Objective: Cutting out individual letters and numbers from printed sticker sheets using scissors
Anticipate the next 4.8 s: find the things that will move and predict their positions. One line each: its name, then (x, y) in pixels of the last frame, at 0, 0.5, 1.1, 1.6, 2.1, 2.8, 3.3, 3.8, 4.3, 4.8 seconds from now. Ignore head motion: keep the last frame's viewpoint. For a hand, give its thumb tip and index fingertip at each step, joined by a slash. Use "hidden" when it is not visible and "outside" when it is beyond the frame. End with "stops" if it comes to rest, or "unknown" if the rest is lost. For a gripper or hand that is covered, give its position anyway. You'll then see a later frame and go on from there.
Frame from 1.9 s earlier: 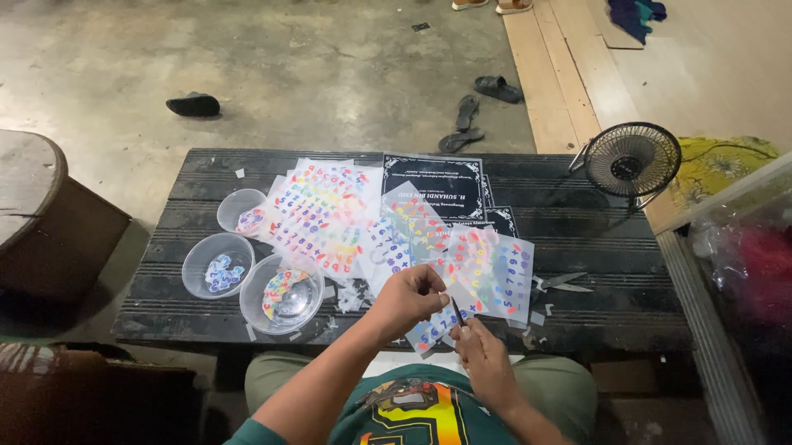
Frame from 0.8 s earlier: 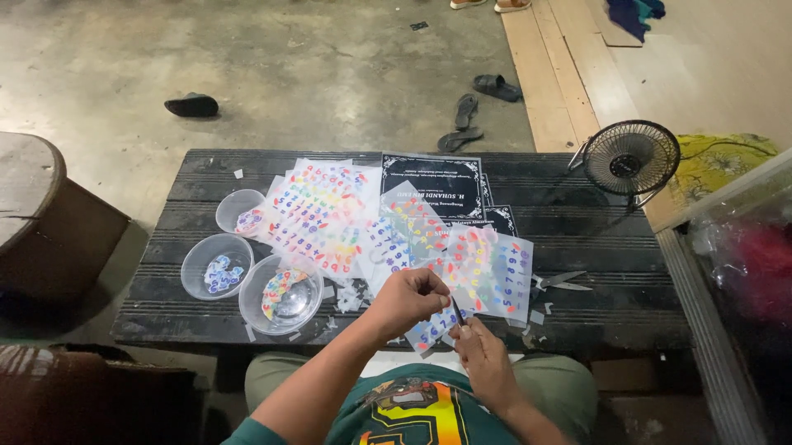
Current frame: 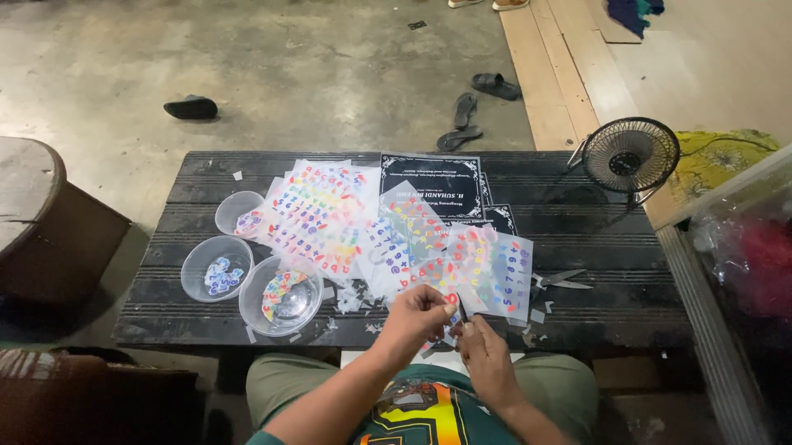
small scissors with dark blades: (465, 321) (465, 320) (465, 320) (465, 320) (466, 320) (492, 326) (494, 340) (496, 338) (504, 333) (503, 338)
small red letter cutout: (452, 299) (450, 298) (449, 296) (450, 298) (451, 298) (419, 292) (370, 310) (301, 305) hidden hidden
left hand: (454, 305)/(444, 310) (452, 301)/(445, 308) (449, 295)/(441, 306) (450, 296)/(444, 308) (449, 295)/(439, 307) (417, 282)/(409, 289) (373, 310)/(362, 312) (299, 305)/(295, 302) (270, 302)/(257, 304) (373, 318)/(368, 306)
right hand: (467, 324)/(462, 345) (468, 326)/(457, 342) (467, 326)/(455, 337) (466, 326)/(457, 341) (468, 324)/(455, 339) (497, 328)/(482, 334) (492, 338)/(483, 339) (494, 331)/(487, 328) (501, 330)/(492, 327) (493, 332)/(489, 337)

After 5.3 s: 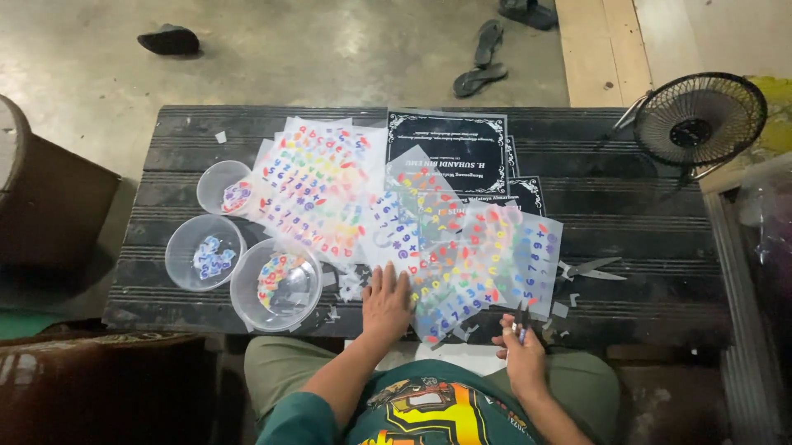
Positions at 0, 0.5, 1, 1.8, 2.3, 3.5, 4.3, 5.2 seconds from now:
small scissors with dark blades: (519, 329) (489, 296) (516, 295) (474, 318) (458, 331) (455, 341) (460, 340) (462, 330)
translucent sheet of colorful letters and numbers: (460, 281) (457, 286) (470, 279) (398, 270) (419, 281) (457, 310) (487, 311) (472, 313)
left hand: (409, 300)/(406, 277) (420, 320)/(413, 285) (421, 273)/(413, 280) (415, 278)/(412, 281) (428, 288)/(431, 294) (433, 292)/(424, 303) (443, 317)/(446, 298) (442, 302)/(437, 313)
right hand: (508, 329)/(504, 318) (478, 305)/(489, 300) (508, 294)/(509, 290) (473, 318)/(454, 318) (464, 329)/(441, 336) (462, 333)/(442, 345) (463, 332)/(457, 354) (466, 335)/(450, 340)

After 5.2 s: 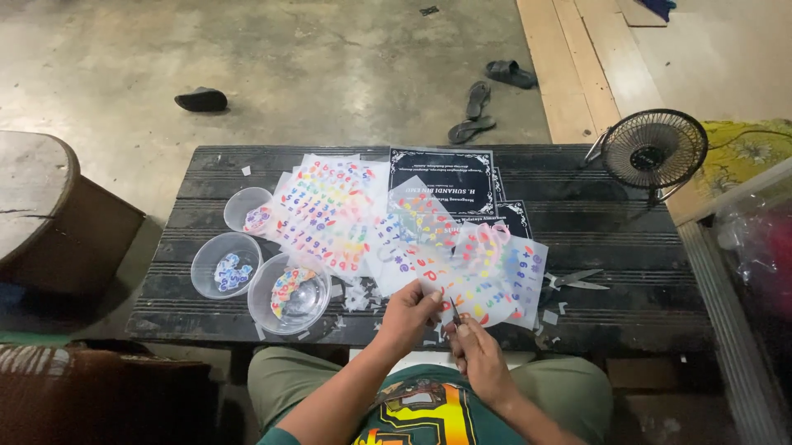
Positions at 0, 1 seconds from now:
left hand: (439, 293)/(435, 304) (443, 296)/(443, 286)

